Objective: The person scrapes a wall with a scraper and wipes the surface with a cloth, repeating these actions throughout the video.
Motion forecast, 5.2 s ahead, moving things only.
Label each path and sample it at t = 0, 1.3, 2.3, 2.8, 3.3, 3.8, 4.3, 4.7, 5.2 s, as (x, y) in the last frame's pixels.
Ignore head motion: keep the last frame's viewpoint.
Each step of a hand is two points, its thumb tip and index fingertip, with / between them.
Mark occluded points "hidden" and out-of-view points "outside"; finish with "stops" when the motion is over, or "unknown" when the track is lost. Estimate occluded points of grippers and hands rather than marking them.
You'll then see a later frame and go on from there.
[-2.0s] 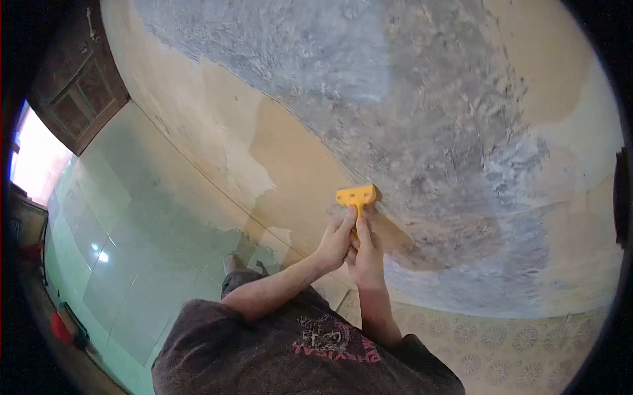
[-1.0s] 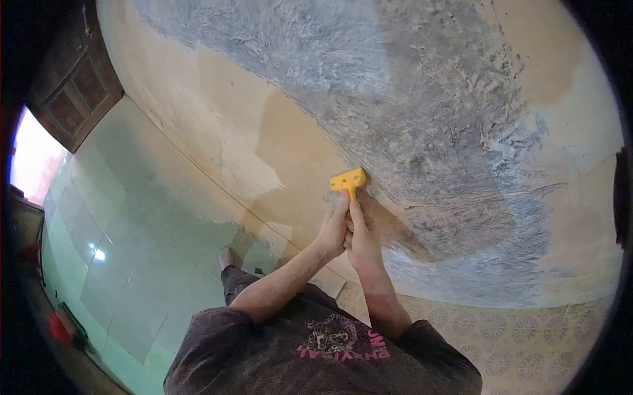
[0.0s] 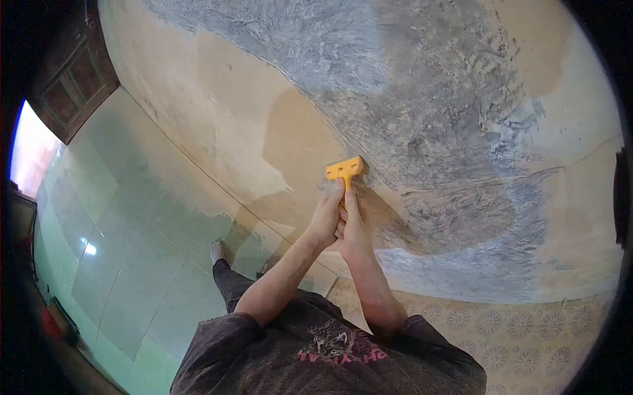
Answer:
yellow scraper: (346, 175) (370, 187) (369, 182) (363, 177) (371, 181) (367, 180) (358, 170) (368, 181) (359, 170)
left hand: (338, 178)/(353, 202) (356, 185)/(370, 208) (358, 186)/(373, 209) (350, 177)/(366, 201) (359, 180)/(372, 202) (354, 179)/(371, 197) (347, 172)/(366, 189) (352, 177)/(371, 191) (348, 174)/(368, 191)
right hand: (353, 192)/(342, 203) (370, 204)/(357, 204) (372, 205)/(361, 201) (365, 196)/(358, 190) (375, 199)/(365, 190) (365, 198)/(357, 192) (363, 190)/(353, 187) (369, 196)/(359, 192) (364, 194)/(355, 196)

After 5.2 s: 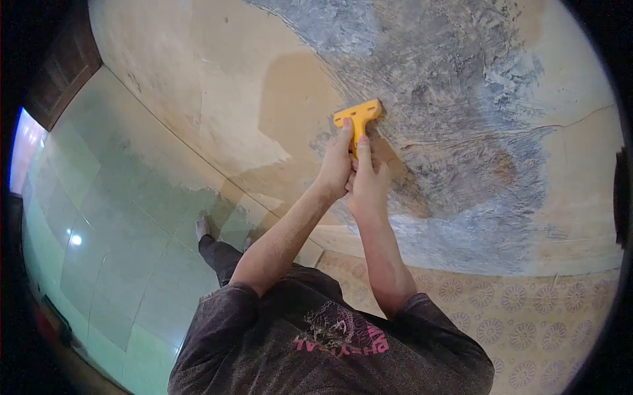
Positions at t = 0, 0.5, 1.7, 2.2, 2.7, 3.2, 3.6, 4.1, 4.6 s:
yellow scraper: (359, 120) (351, 123) (343, 125) (351, 132) (341, 125) (348, 135) (348, 135) (353, 141) (373, 164)
left hand: (347, 125)/(368, 143) (341, 126)/(360, 145) (332, 123)/(350, 142) (338, 131)/(358, 153) (325, 121)/(347, 144) (334, 135)/(348, 158) (335, 135)/(351, 160) (339, 139)/(357, 164) (359, 163)/(376, 187)
right hand: (365, 145)/(353, 149) (358, 140)/(347, 141) (347, 140)/(336, 140) (353, 149)/(340, 152) (347, 139)/(336, 143) (353, 147)/(340, 151) (356, 148)/(346, 151) (355, 157)/(345, 163) (379, 179)/(364, 184)

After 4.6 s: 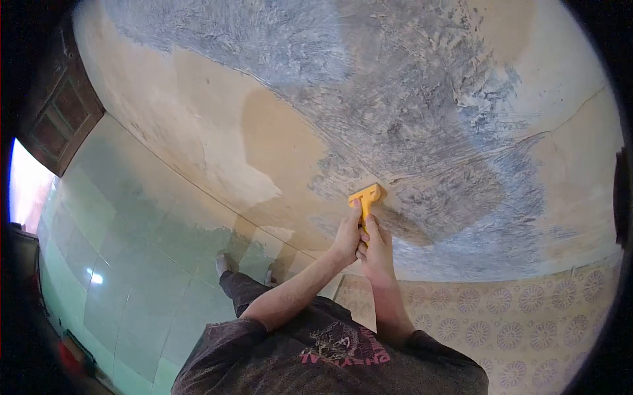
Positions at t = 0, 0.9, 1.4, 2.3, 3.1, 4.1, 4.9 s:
yellow scraper: (366, 200) (345, 185) (325, 171) (331, 172) (331, 169) (327, 169) (279, 130)
left hand: (353, 201)/(373, 221) (328, 185)/(351, 203) (312, 173)/(335, 190) (311, 174)/(330, 191) (319, 173)/(343, 189) (316, 171)/(335, 191) (267, 131)/(293, 147)
right hand: (372, 215)/(359, 221) (351, 200)/(344, 208) (332, 186)/(327, 192) (333, 189)/(328, 201) (339, 185)/(334, 193) (332, 183)/(332, 197) (289, 142)/(288, 156)

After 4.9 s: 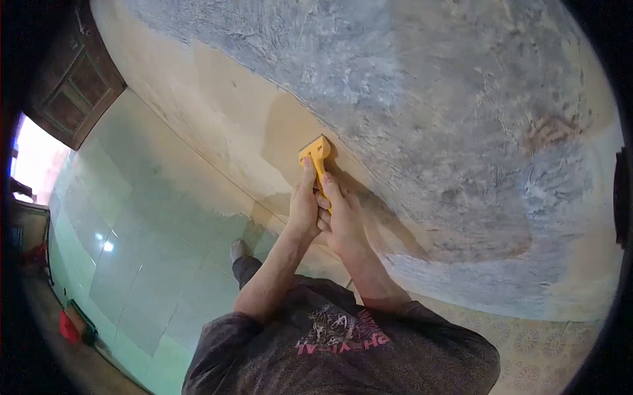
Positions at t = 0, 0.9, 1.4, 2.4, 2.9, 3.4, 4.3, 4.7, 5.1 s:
yellow scraper: (318, 157) (409, 274) (394, 287) (395, 288) (407, 280) (400, 280) (388, 284) (385, 279) (387, 278)
small grayish cloth: hidden (354, 275) (364, 302) (368, 313) (271, 195) (370, 181) (398, 213) (400, 207) (498, 217)
left hand: (304, 158)/(332, 178) (365, 286)/(366, 275) (369, 309)/(376, 306) (358, 325)/(363, 324) (283, 206)/(267, 193) (369, 194)/(368, 180) (396, 230)/(397, 205) (400, 236)/(403, 212) (479, 245)/(498, 220)
right hand: (328, 174)/(326, 191) (409, 288)/(398, 291) (366, 311)/(375, 306) (374, 305)/(375, 308) (389, 294)/(384, 295) (385, 293)/(381, 293) (375, 299)/(375, 306) (372, 293)/(371, 300) (373, 292)/(373, 299)

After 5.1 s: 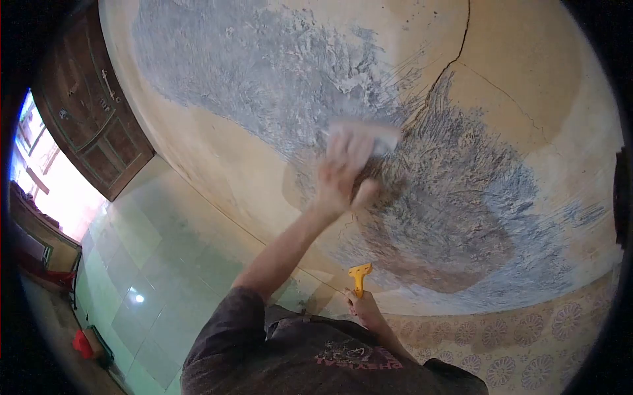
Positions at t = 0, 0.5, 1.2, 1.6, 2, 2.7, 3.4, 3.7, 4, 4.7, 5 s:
yellow scraper: (359, 276) (367, 284) (374, 289) (378, 297) (364, 287) (334, 272) (288, 225) (279, 214) (292, 203) (301, 190) (298, 194)
small grayish cloth: (367, 135) (324, 209) (303, 207) (309, 194) (293, 177) (272, 236) (271, 255) (269, 232) (279, 239) hidden hidden
left hand: (370, 172)/(367, 137) (337, 232)/(319, 210) (325, 228)/(311, 212) (321, 213)/(303, 195) (309, 196)/(296, 181) (282, 241)/(278, 239) (266, 241)/(270, 254) (268, 221)/(280, 233) (282, 204)/(292, 222) (300, 196)/(311, 208) (296, 197)/(307, 210)
right hand: (346, 290)/(347, 299) (354, 296)/(354, 305) (361, 301)/(362, 310) (364, 307)/(366, 317) (352, 301)/(354, 309) (335, 286)/(330, 294) (295, 242)/(290, 243) (281, 232)/(290, 216) (291, 228)/(302, 207) (301, 209)/(303, 186) (297, 211)/(297, 189)

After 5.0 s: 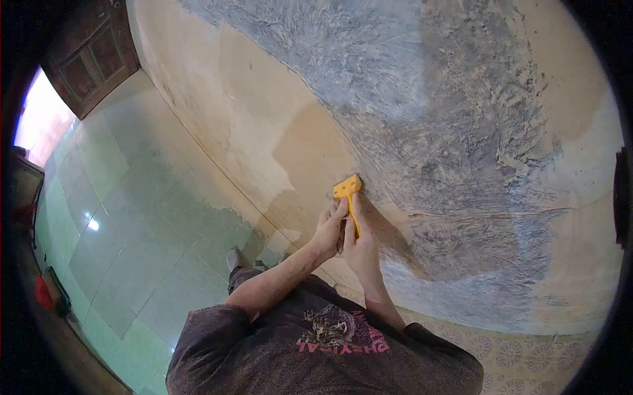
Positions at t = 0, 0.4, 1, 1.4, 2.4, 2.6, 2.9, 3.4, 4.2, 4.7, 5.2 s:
yellow scraper: (349, 193) (346, 196) (350, 196) (350, 193) (343, 186) (353, 194) (351, 191) (335, 167) (335, 159) (350, 176) (350, 179)
left hand: (342, 193)/(349, 209) (337, 196)/(342, 221) (347, 196)/(348, 215) (350, 197)/(355, 216) (341, 184)/(343, 208) (350, 194)/(350, 216) (346, 192)/(350, 215) (329, 171)/(342, 195) (332, 160)/(341, 187) (350, 178)/(354, 204) (345, 179)/(351, 202)
right hand: (350, 217)/(356, 192) (349, 221)/(360, 201) (350, 209)/(343, 204) (355, 208)/(350, 201) (346, 205)/(340, 205) (353, 209)/(346, 207) (354, 209)/(346, 212) (348, 193)/(341, 198) (342, 185)/(334, 188) (358, 197)/(346, 203) (359, 196)/(346, 203)

